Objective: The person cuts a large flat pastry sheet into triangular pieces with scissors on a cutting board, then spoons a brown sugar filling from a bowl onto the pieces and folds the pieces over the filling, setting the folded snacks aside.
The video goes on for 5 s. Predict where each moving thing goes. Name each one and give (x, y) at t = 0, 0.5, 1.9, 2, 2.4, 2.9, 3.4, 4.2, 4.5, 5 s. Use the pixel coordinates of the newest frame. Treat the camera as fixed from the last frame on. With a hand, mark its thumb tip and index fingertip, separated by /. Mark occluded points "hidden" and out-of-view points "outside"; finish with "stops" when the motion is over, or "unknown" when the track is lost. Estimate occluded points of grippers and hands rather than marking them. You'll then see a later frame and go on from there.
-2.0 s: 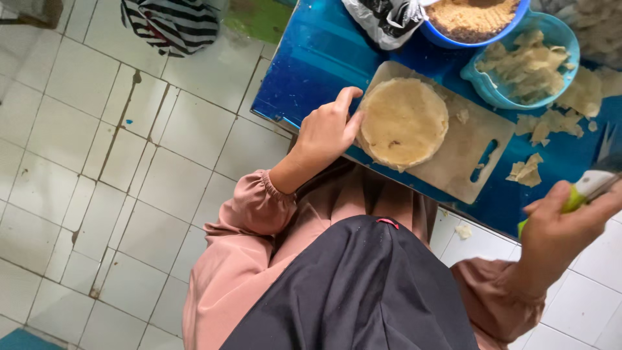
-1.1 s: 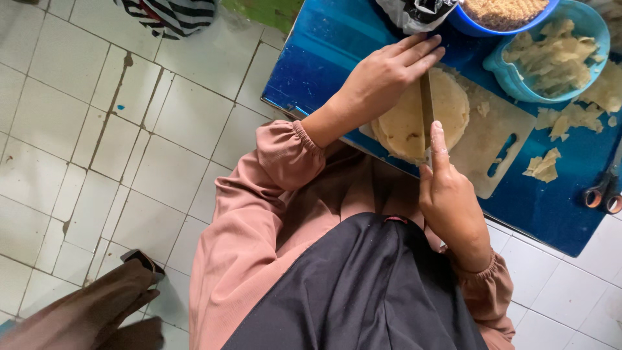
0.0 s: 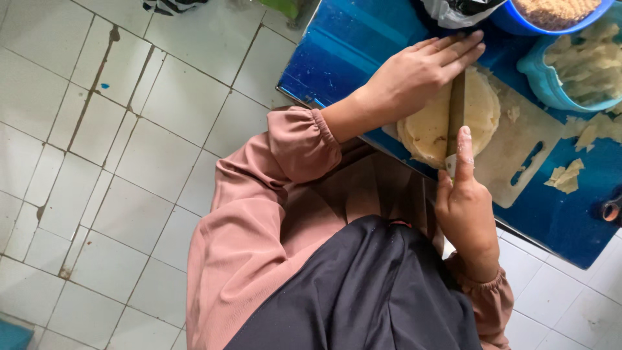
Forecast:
green-handled knife: (455, 144) (477, 144) (605, 166) (583, 168) (568, 174) stops
black and orange scissors: (614, 204) (614, 204) (614, 204) (614, 204) outside outside outside (483, 215) (468, 190) (460, 184)
left hand: (441, 73)/(483, 36) (443, 136)/(446, 80) (433, 127)/(448, 79) (420, 115)/(439, 70) (404, 95)/(386, 65) (393, 87)/(385, 67) (400, 103)/(384, 89) (411, 109)/(398, 79) (417, 112)/(405, 83) (420, 121)/(407, 84)
right hand: (442, 175)/(468, 126) (451, 171)/(490, 134) (538, 197)/(576, 169) (541, 190)/(571, 169) (591, 194)/(600, 186) (578, 150)/(605, 176) (576, 192)/(591, 189) (452, 218)/(419, 196) (433, 195)/(418, 179) (430, 198)/(419, 184)

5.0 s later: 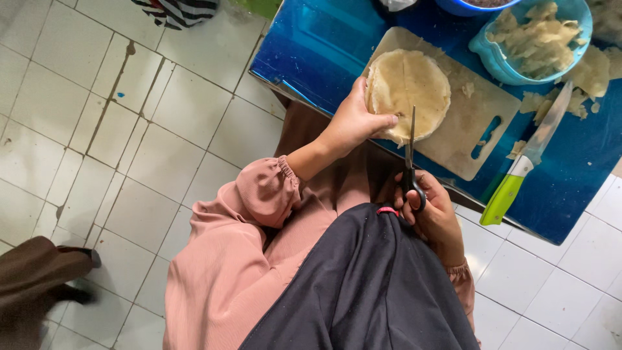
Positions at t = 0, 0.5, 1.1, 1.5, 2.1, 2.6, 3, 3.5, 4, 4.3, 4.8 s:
black and orange scissors: (410, 163) (408, 163) (414, 157) (408, 149) (403, 150) (409, 148) (413, 150) (413, 152) (416, 151) (416, 147) (414, 138)
left hand: (395, 117)/(383, 83) (397, 120)/(387, 81) (402, 112)/(389, 91) (400, 63)/(397, 74) (402, 77)/(380, 53) (405, 94)/(395, 58) (410, 97)/(404, 65) (416, 83)/(414, 74) (415, 89)/(417, 82) (416, 85)/(420, 77) (415, 91)/(420, 81)
right hand: (408, 191)/(399, 179) (401, 192)/(397, 180) (414, 185)/(410, 173) (407, 172)/(401, 162) (399, 174)/(395, 162) (404, 173)/(400, 162) (406, 177)/(404, 164) (405, 181)/(405, 167) (409, 182)/(410, 165) (413, 179)/(411, 163) (412, 170)/(409, 155)

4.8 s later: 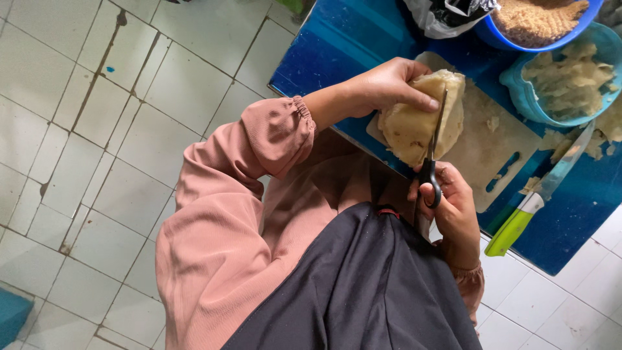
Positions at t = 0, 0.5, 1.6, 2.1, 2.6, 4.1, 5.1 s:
black and orange scissors: (431, 157) (433, 158) (441, 146) (577, 202) (578, 201) (413, 185) (400, 150)
stack of pastry sheets: (422, 119) (423, 119) (423, 125) (431, 119) (431, 119) (413, 90) (395, 112)
half-round pastry stack: hidden hidden hidden (393, 120) (369, 60) (381, 42) (381, 42)
left hand: (436, 108)/(439, 95) (442, 88)/(442, 93) (448, 96)/(434, 100) (396, 82)/(387, 73) (385, 3)/outside (407, 82)/(408, 70) (399, 100)/(395, 99)
right hand: (424, 184)/(421, 168) (423, 184)/(424, 169) (432, 175)/(436, 160) (548, 211)/(576, 218) (555, 219)/(580, 215) (406, 202)/(396, 183) (391, 169)/(390, 154)

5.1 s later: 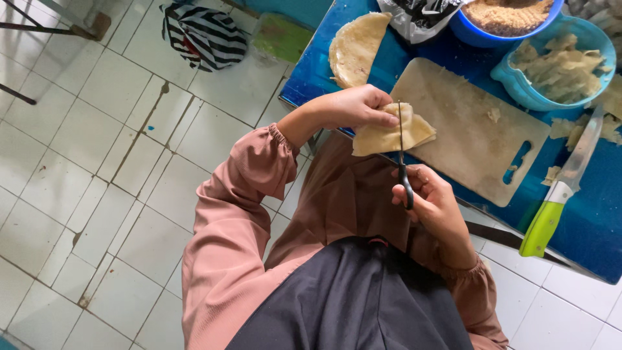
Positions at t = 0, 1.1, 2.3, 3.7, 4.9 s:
black and orange scissors: (401, 162) (390, 151) (520, 202) (607, 194) (607, 194)
stack of pastry sheets: (394, 131) (381, 127) (387, 136) (406, 85) (412, 119)
left hand: (397, 121)/(394, 124) (381, 121)/(376, 125) (361, 68)/(358, 57) (378, 91)/(374, 77) (408, 117)/(411, 106)
right hand: (398, 188)/(396, 175) (385, 171)/(383, 165) (498, 215)/(523, 201) (418, 89)/(414, 88) (431, 121)/(429, 117)

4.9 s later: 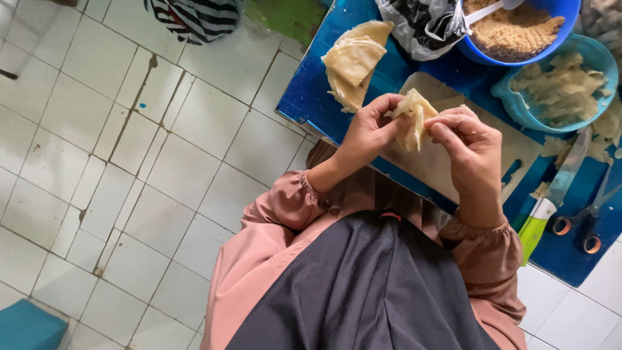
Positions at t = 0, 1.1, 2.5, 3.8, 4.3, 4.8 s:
stack of pastry sheets: (413, 119) (412, 145) (418, 132) (384, 138) (409, 150) (398, 152)
triangular pastry piece: hidden (436, 142) hidden (436, 120) stops
triangular pastry piece: hidden hidden (444, 120) (422, 136) (430, 128) (430, 128)
torn pastry piece: hidden hidden hidden hidden (416, 138) (479, 160)
left hand: (409, 119)/(413, 105) (424, 133)/(430, 131) (408, 133)/(414, 81) (401, 124)/(398, 116) (394, 134)/(408, 104) (387, 153)/(384, 110)
right hand: (432, 126)/(430, 122) (462, 148)/(455, 131) (463, 125)/(455, 123) (437, 138)/(442, 141) (413, 148)/(419, 145) (514, 161)/(506, 149)

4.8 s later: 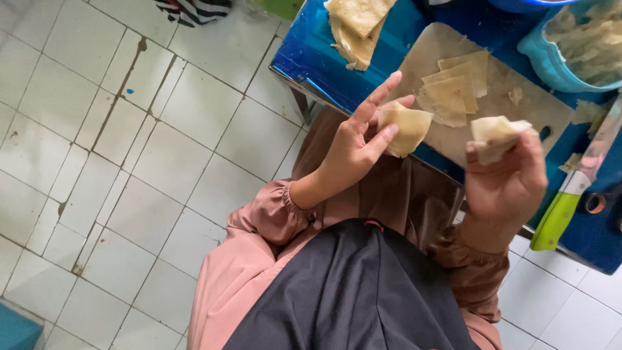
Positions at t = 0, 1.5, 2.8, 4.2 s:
stack of pastry sheets: (405, 129) (396, 152) (418, 138) hidden
torn pastry piece: (497, 136) (582, 147) stops
left hand: (394, 128)/(393, 78) (412, 140)/(420, 135) (406, 110)/(415, 62) (357, 4)/outside
right hand: (534, 140)/(525, 127) (414, 164)/(415, 156) (425, 134)/(419, 126) (524, 139)/(524, 143)

